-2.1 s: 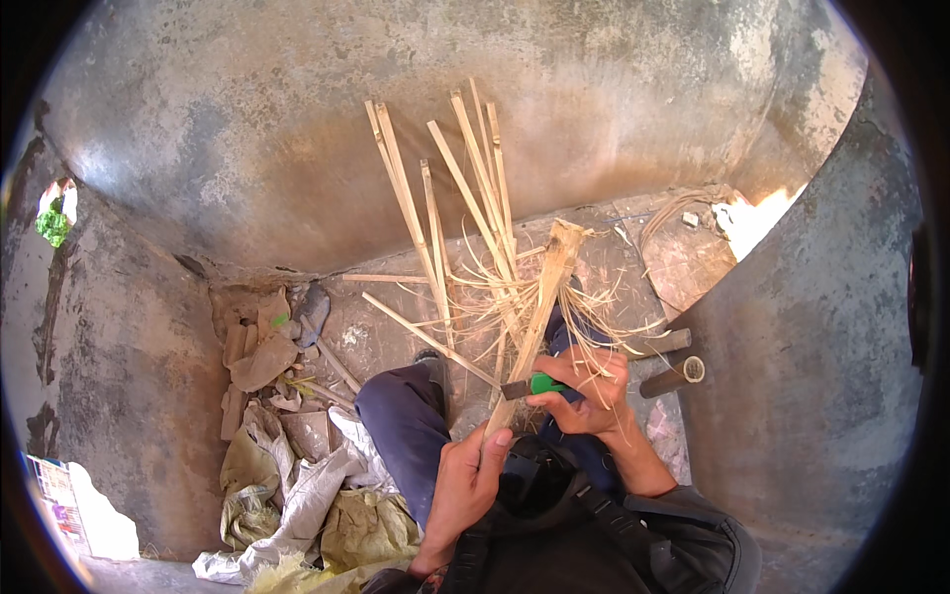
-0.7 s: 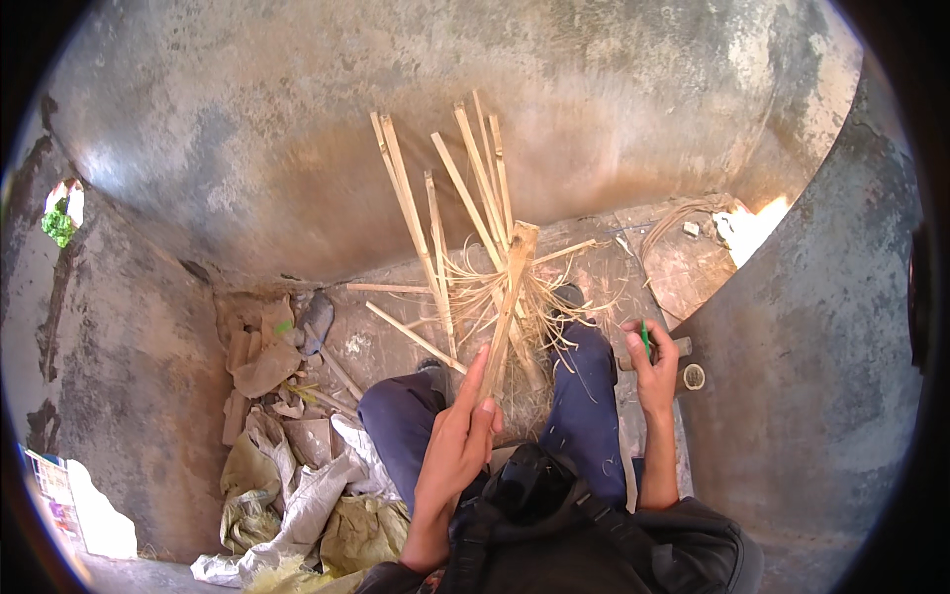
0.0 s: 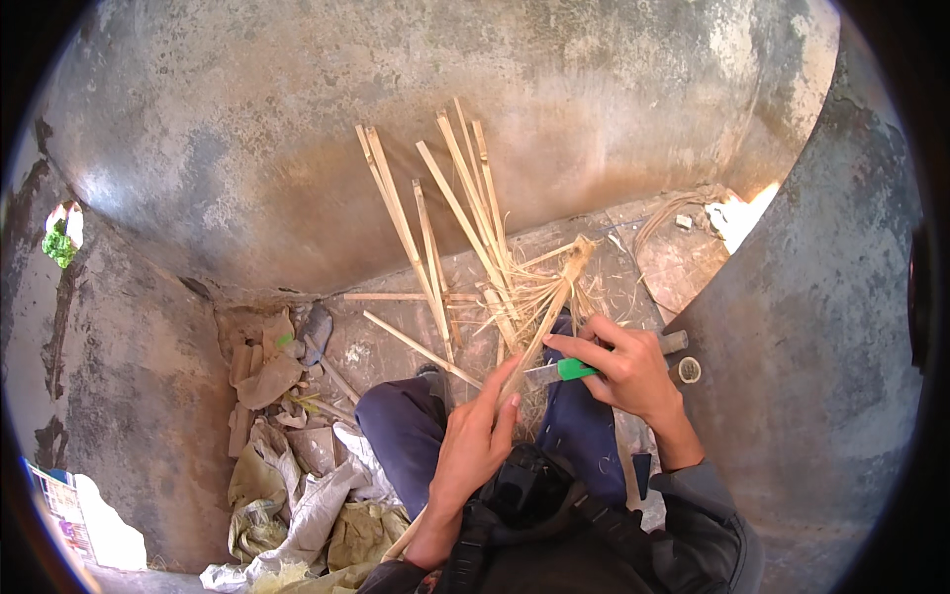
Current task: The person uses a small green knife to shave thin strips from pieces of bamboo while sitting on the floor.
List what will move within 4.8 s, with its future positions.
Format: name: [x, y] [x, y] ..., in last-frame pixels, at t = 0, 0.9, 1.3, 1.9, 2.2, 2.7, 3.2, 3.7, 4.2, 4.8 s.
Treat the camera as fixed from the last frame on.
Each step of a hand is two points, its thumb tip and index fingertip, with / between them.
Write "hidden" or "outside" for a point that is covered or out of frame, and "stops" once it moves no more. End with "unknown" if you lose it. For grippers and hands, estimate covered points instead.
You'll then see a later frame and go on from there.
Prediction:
green utility knife: [566, 370] [608, 330] [738, 220] [625, 294] [573, 339] [601, 373] [553, 360] [542, 366] [548, 374] [567, 369]
pointed bamboo strip with frayed end: [512, 380] [556, 383] [574, 344] [410, 207] [357, 248] [374, 233] [367, 232] [357, 226] [356, 226] [367, 224]
left hand: [513, 398]/[515, 362] [503, 416]/[479, 371] [330, 465]/[315, 450] [489, 380]/[471, 333] [497, 348]/[484, 305] [457, 319]/[469, 293] [455, 319]/[465, 293] [464, 325]/[467, 298] [459, 321]/[459, 295] [460, 320]/[459, 295]
right hand: [583, 366]/[554, 339] [614, 333]/[607, 313] [713, 241]/[717, 216] [578, 310]/[584, 297] [524, 359]/[524, 339] [546, 387]/[538, 348] [523, 368]/[521, 328] [501, 381]/[513, 327] [503, 384]/[509, 336] [506, 390]/[512, 357]

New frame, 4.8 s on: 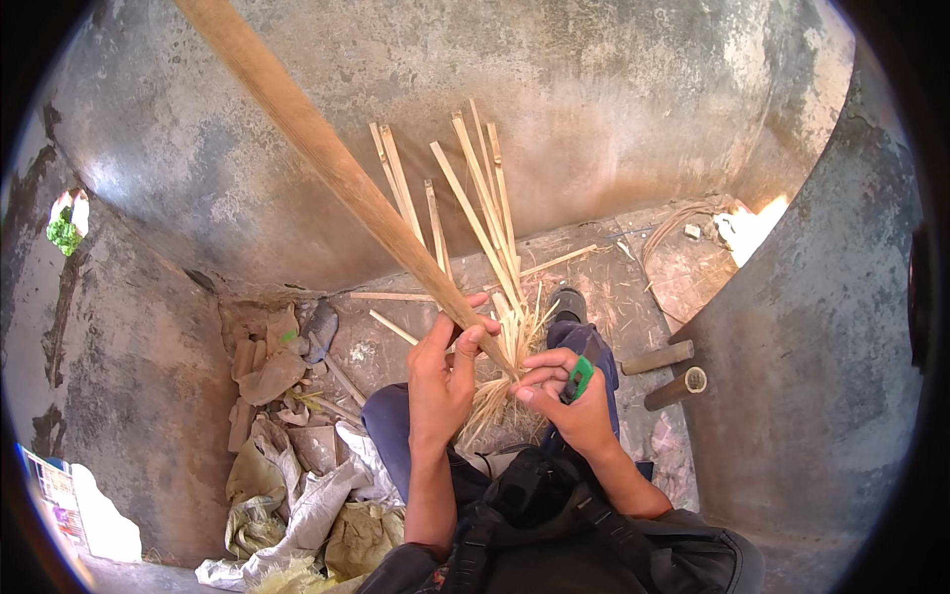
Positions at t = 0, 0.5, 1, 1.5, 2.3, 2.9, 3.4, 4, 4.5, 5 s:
green utility knife: [579, 376] [605, 370] [623, 370] [611, 354] [590, 343] [635, 330] [651, 330] [584, 347] [559, 385] [558, 379]
pointed bamboo strip with frayed end: [383, 223] [330, 258] [338, 302] [361, 336] [364, 366] [346, 364] [355, 357] [341, 320] [385, 250] [409, 217]
left hand: [476, 324]/[474, 298] [414, 308]/[419, 286] [368, 311]/[371, 287] [367, 343]/[367, 321] [386, 368]/[379, 345] [345, 370]/[337, 350] [344, 365]/[339, 347] [411, 335]/[412, 309] [491, 339]/[439, 272] [495, 355]/[454, 286]
right hand: [518, 395]/[524, 362] [568, 378]/[564, 353] [601, 358]/[596, 342] [576, 359]/[582, 340] [533, 346]/[562, 333] [584, 335]/[600, 320] [616, 324]/[617, 312] [554, 351]/[557, 328] [534, 385]/[520, 383] [532, 384]/[522, 379]

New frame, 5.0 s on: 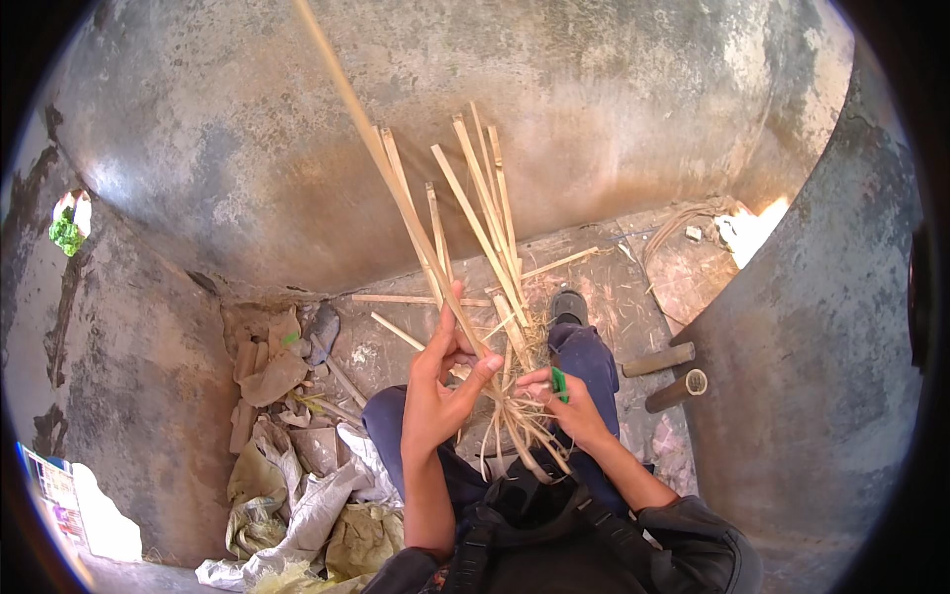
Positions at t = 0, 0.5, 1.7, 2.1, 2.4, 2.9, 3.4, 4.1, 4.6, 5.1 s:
green utility knife: [558, 382] [602, 319] [523, 316] [532, 327] [490, 323] [367, 278] [469, 288] [508, 335] [508, 331] [520, 340]
pointed bamboo strip with frayed end: [410, 220] [572, 240] [544, 211] [551, 213] [580, 207] [470, 256] [503, 324] [530, 325] stops
left hand: [495, 358]/[454, 289] [503, 372]/[500, 339] [527, 337]/[518, 325] [531, 347]/[529, 301] [490, 332]/[497, 314] [373, 282]/[392, 248] [489, 298]/[484, 281] [508, 345]/[497, 339] [513, 346]/[501, 330] [523, 350]/[515, 336]
right hand: [532, 386]/[522, 382] [569, 316]/[565, 281] [547, 313]/[523, 270] [534, 274]/[498, 252] [570, 256]/[539, 223] [550, 355]/[544, 324] [555, 406]/[546, 387] [556, 375]/[544, 363] stops

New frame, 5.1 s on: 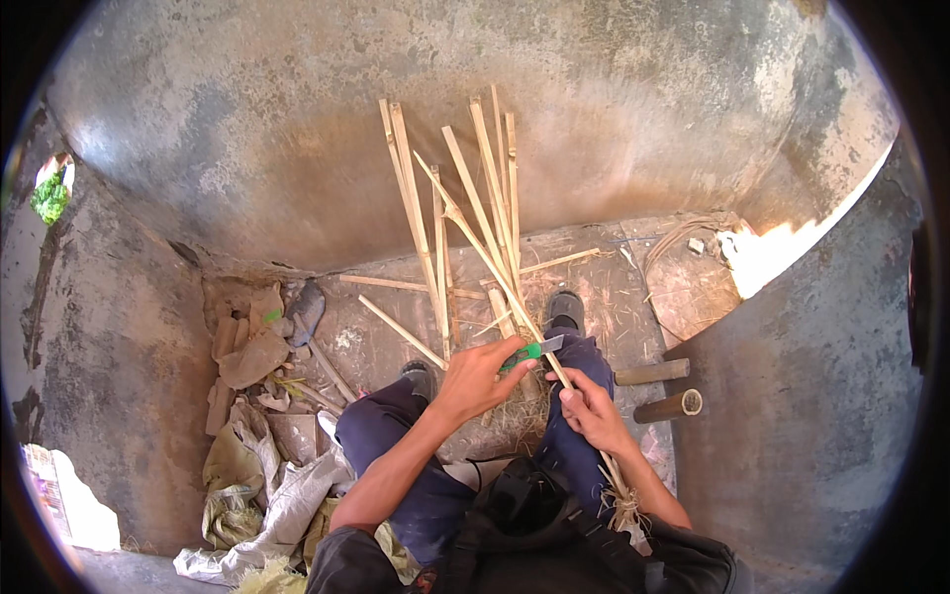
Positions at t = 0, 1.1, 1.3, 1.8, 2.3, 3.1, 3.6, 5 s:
green utility knife: [528, 352] [529, 351] [528, 350] [527, 347] [439, 282] [530, 363] [453, 299] [540, 372]
pointed bamboo strip with frayed end: [539, 337] [543, 338] [543, 338] [542, 337] [530, 346] [544, 352] [536, 362] [536, 348]
left hand: [532, 363]/[523, 346] [533, 362]/[522, 343] [532, 362]/[521, 342] [531, 358]/[519, 340] [447, 295]/[437, 293] [537, 375]/[526, 355] [462, 302]/[451, 296] [541, 384]/[531, 367]
right hand: [562, 391]/[548, 378] [567, 391]/[549, 382] [566, 391]/[549, 382] [565, 390]/[549, 382] [571, 416]/[554, 409] [569, 402]/[556, 401] [581, 439]/[571, 435] [569, 398]/[561, 401]

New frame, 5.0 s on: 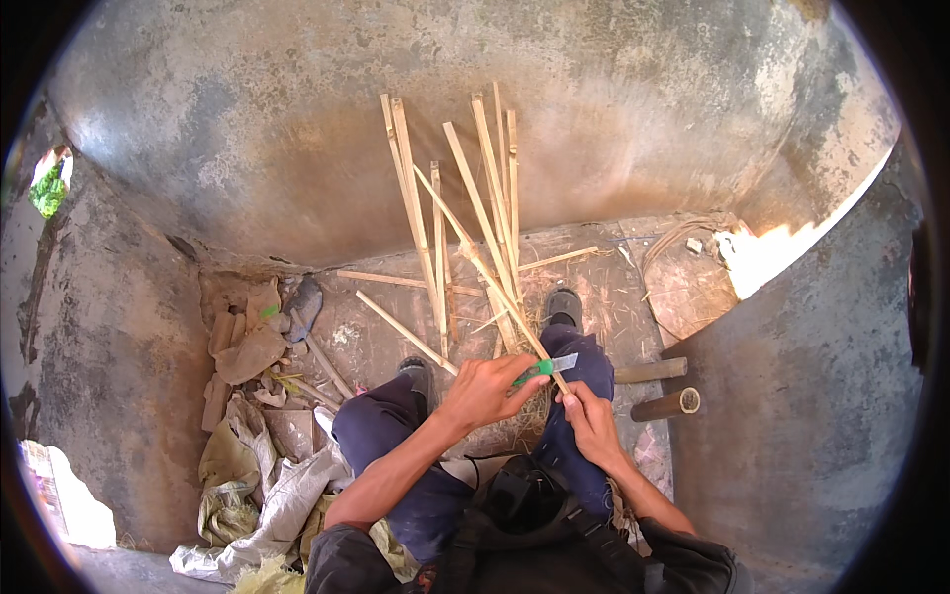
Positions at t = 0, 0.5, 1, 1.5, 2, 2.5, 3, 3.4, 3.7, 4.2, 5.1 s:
green utility knife: [540, 368] [542, 371] [542, 363] [541, 359] [508, 320] [473, 280] [473, 280] [470, 285] [448, 306] [441, 322] [433, 311]
pointed bamboo strip with frayed end: [536, 345] [542, 342] [545, 339] [549, 340] [547, 342] [542, 342] [547, 345] [541, 345] [533, 358] [530, 377] [532, 360]
left hand: [541, 380]/[532, 363] [542, 383]/[533, 368] [540, 377]/[529, 360] [544, 371]/[526, 357] [510, 330]/[493, 323] [479, 289]/[457, 286] [482, 287]/[464, 290] [471, 291]/[464, 313] [455, 322]/[445, 331] [461, 319]/[464, 314] [477, 308]/[471, 306]
right hand: [569, 395]/[561, 398] [571, 393]/[562, 397] [572, 389]/[563, 393] [574, 387]/[564, 392] [574, 391]/[565, 396] [573, 390]/[563, 397] [577, 392]/[566, 398] [569, 399]/[565, 393] [574, 419]/[578, 401] [571, 433]/[579, 410] [570, 418]/[576, 397]

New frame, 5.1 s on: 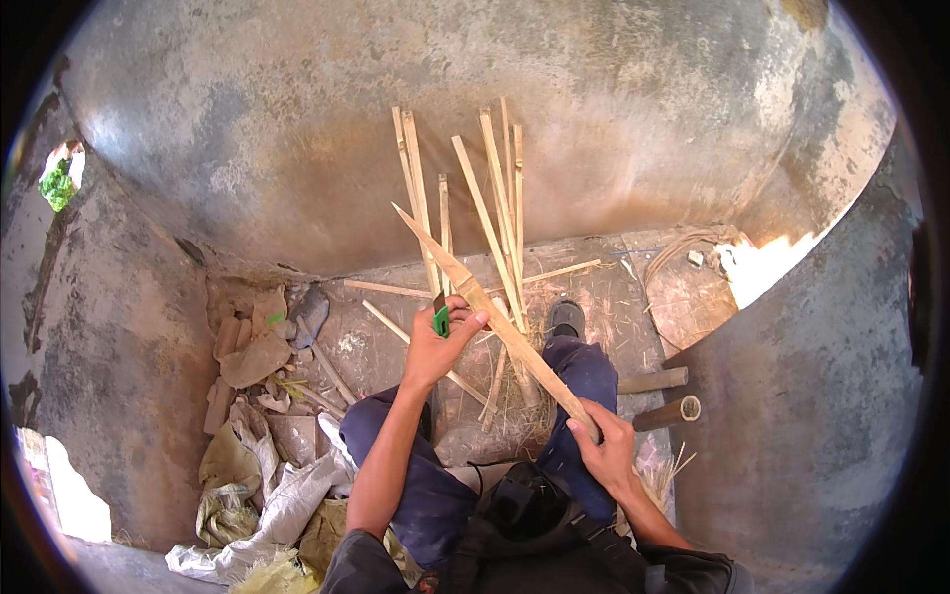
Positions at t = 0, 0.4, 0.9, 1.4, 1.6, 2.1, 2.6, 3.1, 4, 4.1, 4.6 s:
green utility knife: [441, 316] [448, 319] [458, 327] [471, 339] [467, 347] [452, 332] [454, 319] [435, 321] [465, 330] [463, 328] [473, 314]
pointed bamboo strip with frayed end: [536, 365] [539, 367] [545, 372] [559, 381] [562, 385] [567, 382] [558, 372] [538, 385] [536, 381] [535, 382] [584, 362]
left hand: [483, 314]/[478, 313] [476, 313]/[475, 324] [474, 322]/[467, 326] [469, 337]/[464, 337] [467, 346]/[471, 343] [480, 330]/[476, 345] [502, 333]/[477, 295] [475, 308]/[461, 301] [503, 321]/[503, 313] [498, 318]/[501, 310] [482, 319]/[492, 325]
right hand: [572, 422]/[579, 401] [575, 420]/[581, 400] [579, 418]/[584, 397] [590, 421]/[593, 401] [598, 425]/[598, 407] [600, 424]/[599, 407] [584, 411]/[563, 412] [572, 426]/[554, 426] [565, 421]/[543, 422] [561, 428]/[541, 421] [596, 398]/[572, 399]

